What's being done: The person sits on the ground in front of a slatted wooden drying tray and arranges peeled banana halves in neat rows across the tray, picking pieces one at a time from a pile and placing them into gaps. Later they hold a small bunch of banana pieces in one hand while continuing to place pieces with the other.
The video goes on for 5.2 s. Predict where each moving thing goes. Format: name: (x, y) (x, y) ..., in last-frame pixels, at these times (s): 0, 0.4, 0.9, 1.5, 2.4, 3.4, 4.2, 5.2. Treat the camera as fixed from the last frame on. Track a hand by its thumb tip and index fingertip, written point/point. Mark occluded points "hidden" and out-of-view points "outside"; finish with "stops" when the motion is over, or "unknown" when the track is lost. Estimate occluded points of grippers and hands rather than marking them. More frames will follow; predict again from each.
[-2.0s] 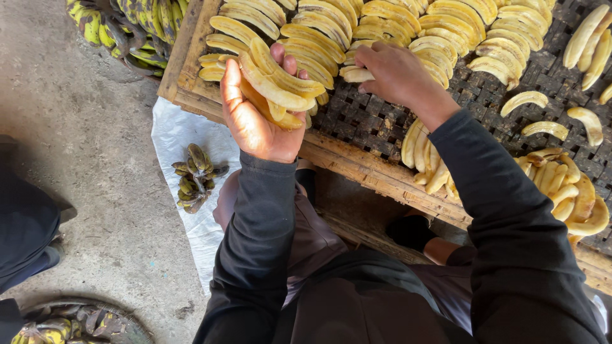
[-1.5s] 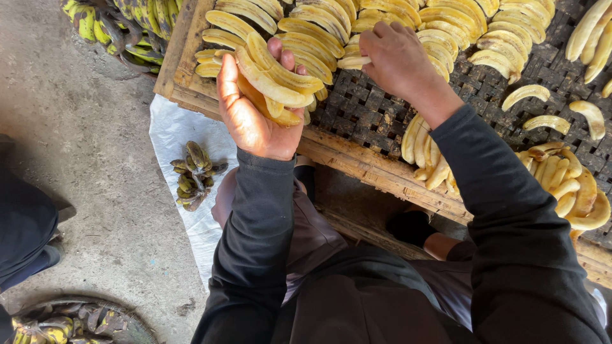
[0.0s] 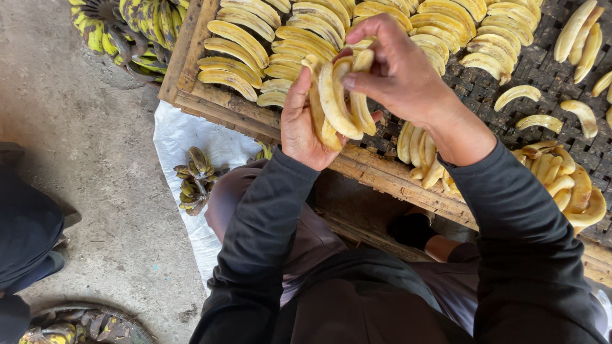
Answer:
bunch of peeled banana pieces: (335, 99) (260, 95) (273, 96) (325, 109) (277, 102) (333, 118) (276, 96) (326, 110)
peeled banana half: (361, 88) (350, 77) (347, 88) (348, 87) (349, 86) hidden hidden hidden
peeled banana half: hidden hidden hidden (331, 93) (341, 98) hidden (338, 106) (338, 106)
peeled banana half: hidden hidden hidden hidden hidden (354, 83) (369, 77) hidden
peeled banana half: hidden hidden hidden hidden hidden hidden (272, 112) (321, 117)
left hand: (297, 70)/(342, 61) (220, 78)/(248, 54) (234, 77)/(260, 55) (298, 77)/(334, 66) (243, 79)/(263, 61) (321, 85)/(348, 60) (235, 73)/(262, 54) (285, 76)/(322, 56)
right hand: (345, 79)/(352, 40) (363, 73)/(366, 67) (364, 90)/(367, 86) (329, 115)/(344, 79) (354, 96)/(354, 92) (347, 91)/(352, 70) (370, 80)/(369, 74) (329, 123)/(339, 94)

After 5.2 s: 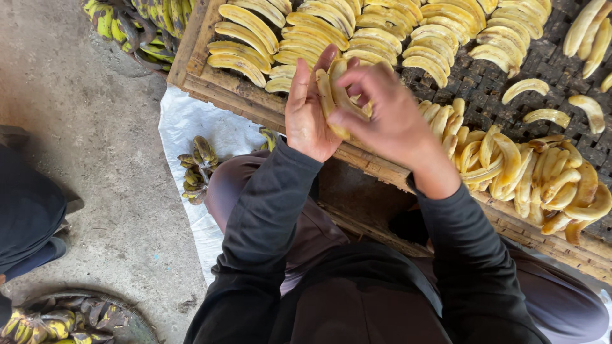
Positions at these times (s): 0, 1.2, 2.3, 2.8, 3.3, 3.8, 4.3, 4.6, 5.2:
bunch of peeled banana pieces: (335, 99) (286, 85) (320, 65) (300, 74) (295, 74) (316, 80) (364, 100) (371, 110) (366, 121)
peeled banana half: hidden hidden (333, 73) (358, 108) (331, 111) (341, 116) stops
left hand: (295, 64)/(332, 45) (258, 65)/(263, 43) (312, 66)/(307, 43) (273, 63)/(277, 52) (268, 67)/(272, 47) (288, 66)/(298, 44) (352, 71)/(367, 61) (365, 82)/(375, 74) (368, 94)/(374, 91)
right hand: (338, 110)/(350, 81) (352, 108)/(356, 97) (341, 84)/(340, 62) (356, 94)/(352, 91) (345, 115)/(347, 107) (410, 100)/(405, 92) (428, 136)/(422, 120) (424, 126)/(421, 107) (387, 140)/(394, 124)

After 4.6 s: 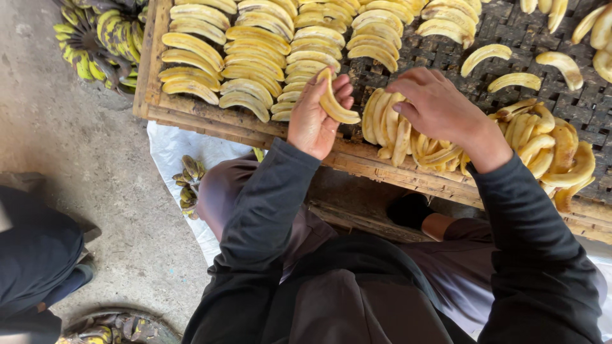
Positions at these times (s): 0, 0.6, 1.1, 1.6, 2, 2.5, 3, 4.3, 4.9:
bunch of peeled banana pieces: (334, 104) (335, 115) (348, 119) (367, 119) (360, 121) (302, 93) (297, 90) stops
peeled banana half: hidden hidden hidden hidden (377, 126) (377, 126) (371, 125) (350, 133) (350, 133)
peeled banana half: hidden hidden hidden hidden hidden hidden hidden (373, 123) (349, 124)
left hand: (321, 78)/(331, 67) (331, 88)/(339, 83) (351, 93)/(357, 93) (381, 108)/(375, 100) (377, 119)/(369, 98) (293, 67)/(303, 64) (280, 61)/(289, 55) (272, 65)/(281, 56) (273, 65)/(282, 56)
right hand: (391, 110)/(386, 92) (359, 130)/(366, 112) (376, 134)/(365, 111) (383, 121)/(378, 102) (397, 106)/(399, 87) (374, 120)/(360, 105) (366, 132)/(358, 116) (384, 108)/(369, 112) (341, 120)/(338, 115)

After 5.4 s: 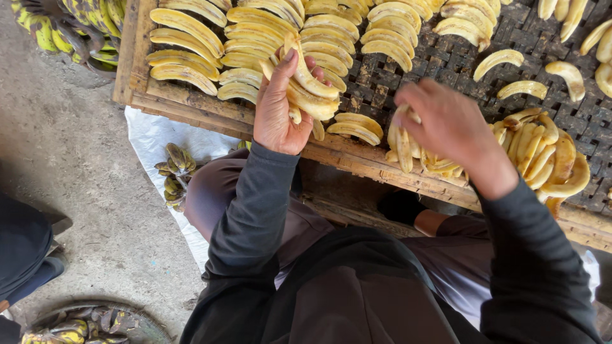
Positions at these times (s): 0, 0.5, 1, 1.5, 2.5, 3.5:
peeled banana half: (404, 139) (408, 139) (363, 101) (366, 108) stops
right hand: (388, 120)/(394, 107) (411, 151)/(413, 134) (367, 108)/(369, 98) (371, 91)/(379, 83) (408, 102)/(410, 87) (390, 111)/(398, 101)

